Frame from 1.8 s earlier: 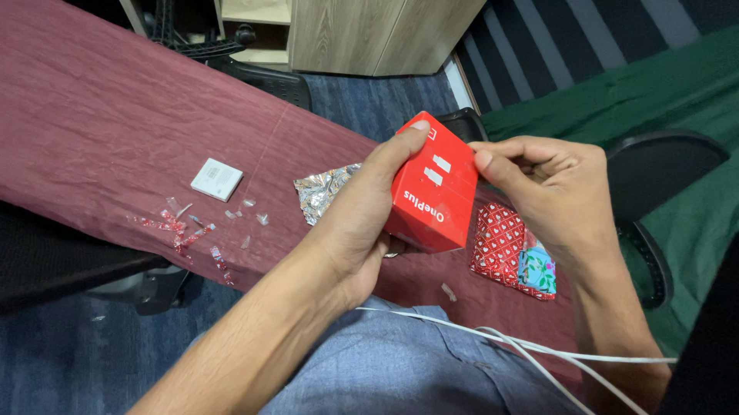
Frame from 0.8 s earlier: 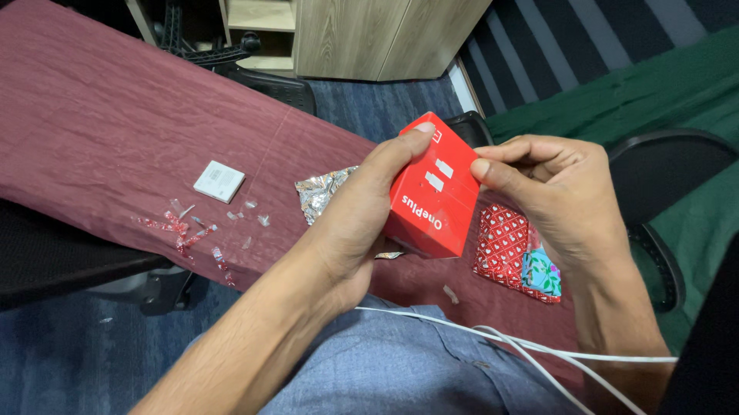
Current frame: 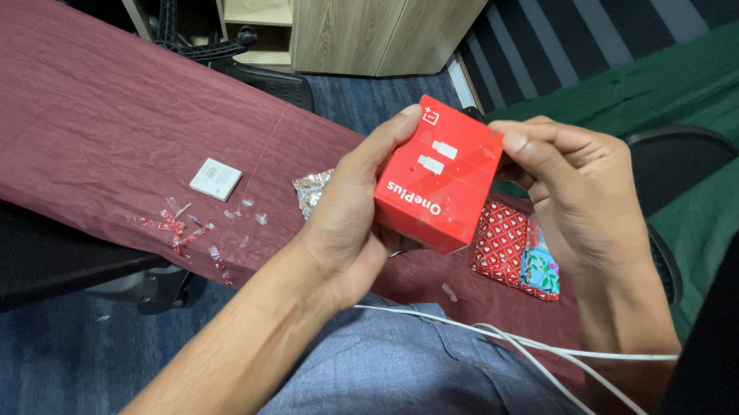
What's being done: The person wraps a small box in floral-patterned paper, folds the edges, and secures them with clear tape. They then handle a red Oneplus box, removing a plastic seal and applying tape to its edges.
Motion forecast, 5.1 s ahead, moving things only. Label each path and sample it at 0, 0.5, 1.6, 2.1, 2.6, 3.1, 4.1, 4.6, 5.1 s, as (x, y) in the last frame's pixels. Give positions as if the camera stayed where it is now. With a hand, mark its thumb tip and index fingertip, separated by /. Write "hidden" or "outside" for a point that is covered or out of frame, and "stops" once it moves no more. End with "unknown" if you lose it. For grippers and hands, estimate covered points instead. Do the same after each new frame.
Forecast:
red OnePlus box: (438, 174) (440, 162) (424, 161) (416, 170) (382, 140) (382, 135) (388, 142) (398, 136) (392, 150)
left hand: (405, 115)/(443, 139) (394, 98)/(450, 120) (396, 117)/(419, 124) (389, 122)/(408, 135) (388, 107)/(372, 99) (388, 105)/(370, 91) (398, 117)/(377, 96) (431, 131)/(385, 94) (406, 140)/(386, 119)
right hand: (516, 141)/(498, 135) (518, 132)/(507, 104) (419, 187)/(447, 111) (448, 168)/(445, 115) (415, 187)/(413, 175) (415, 174)/(410, 178) (426, 173)/(414, 183) (437, 172)/(424, 185) (444, 176)/(429, 191)

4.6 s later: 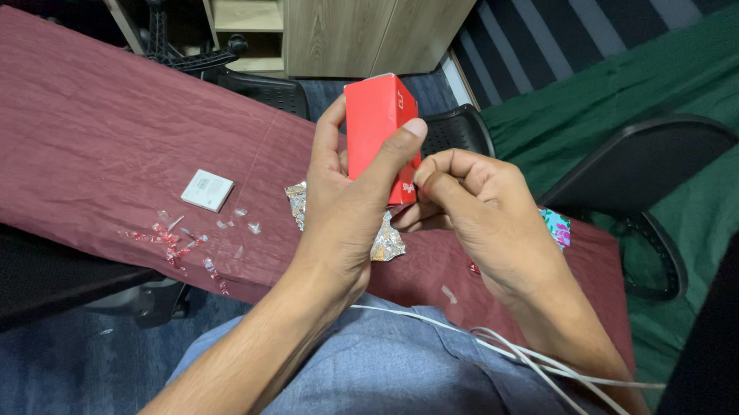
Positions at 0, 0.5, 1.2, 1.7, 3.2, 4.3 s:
red OnePlus box: (382, 138) (378, 152) (364, 153) (379, 181) (373, 193) (357, 221)
clear plastic seal strip: hidden (410, 181) (398, 177) (404, 192) (476, 168) hidden
left hand: (413, 132)/(369, 97) (390, 142)/(371, 122) (376, 141)/(357, 123) (386, 159)/(379, 146) (349, 155)/(382, 168) (351, 193)/(367, 202)
right hand: (424, 172)/(412, 185) (432, 176)/(418, 191) (401, 195)/(400, 173) (417, 193)/(418, 195) (496, 165)/(488, 171) (448, 271)/(445, 265)

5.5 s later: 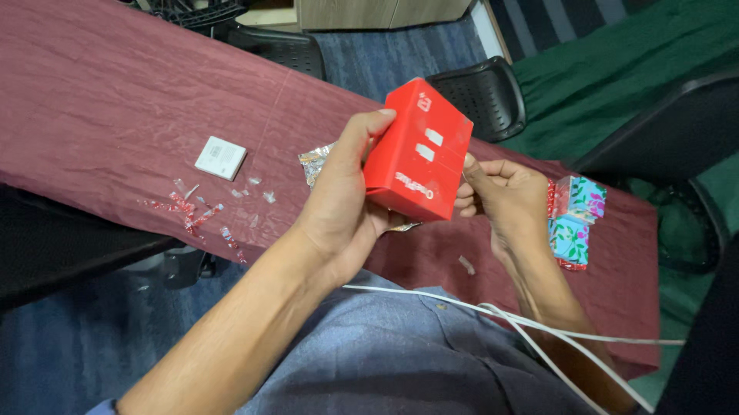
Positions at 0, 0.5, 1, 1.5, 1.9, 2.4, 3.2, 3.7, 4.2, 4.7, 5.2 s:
red OnePlus box: (420, 150) (426, 118) (405, 168) (391, 177) (392, 209) (396, 224) (424, 197) (420, 179) (417, 172) (417, 179) (409, 196)
left hand: (382, 111)/(439, 138) (422, 95)/(396, 71) (388, 121)/(376, 132) (434, 173)/(346, 139) (393, 166)/(372, 195) (390, 189)/(407, 190) (381, 158)/(391, 151) (408, 167)/(411, 144) (413, 176)/(404, 121) (410, 193)/(407, 152) (401, 196)/(404, 170)
right hand: (467, 162)/(468, 173) (473, 175)/(468, 173) (495, 80)/(500, 63) (397, 212)/(401, 157) (396, 206)/(405, 176) (408, 205)/(400, 171) (454, 190)/(453, 164) (438, 188)/(450, 142) (472, 164)/(469, 150) (470, 162)/(458, 165) (456, 176)/(445, 185)

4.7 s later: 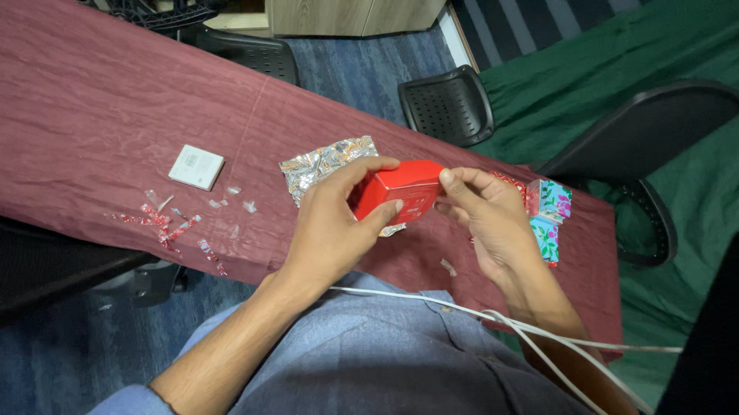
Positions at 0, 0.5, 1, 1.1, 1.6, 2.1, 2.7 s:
red OnePlus box: (400, 193) (392, 209) (385, 211) (386, 213) (417, 207) (434, 211) (438, 192)
silver foil wrapping paper: (328, 169) (328, 169) (328, 169) (328, 169) (328, 169) (343, 184) (351, 171)
left hand: (394, 207)/(390, 167) (385, 211)/(388, 185) (372, 214)/(375, 194) (370, 210)/(372, 194) (326, 184)/(331, 192) (308, 210)/(304, 219) (327, 182)/(333, 185)
right hand: (449, 176)/(437, 178) (436, 189)/(425, 197) (427, 193)/(426, 185) (423, 190)/(420, 174) (444, 207)/(440, 199) (460, 221)/(453, 220) (459, 203)/(446, 199)

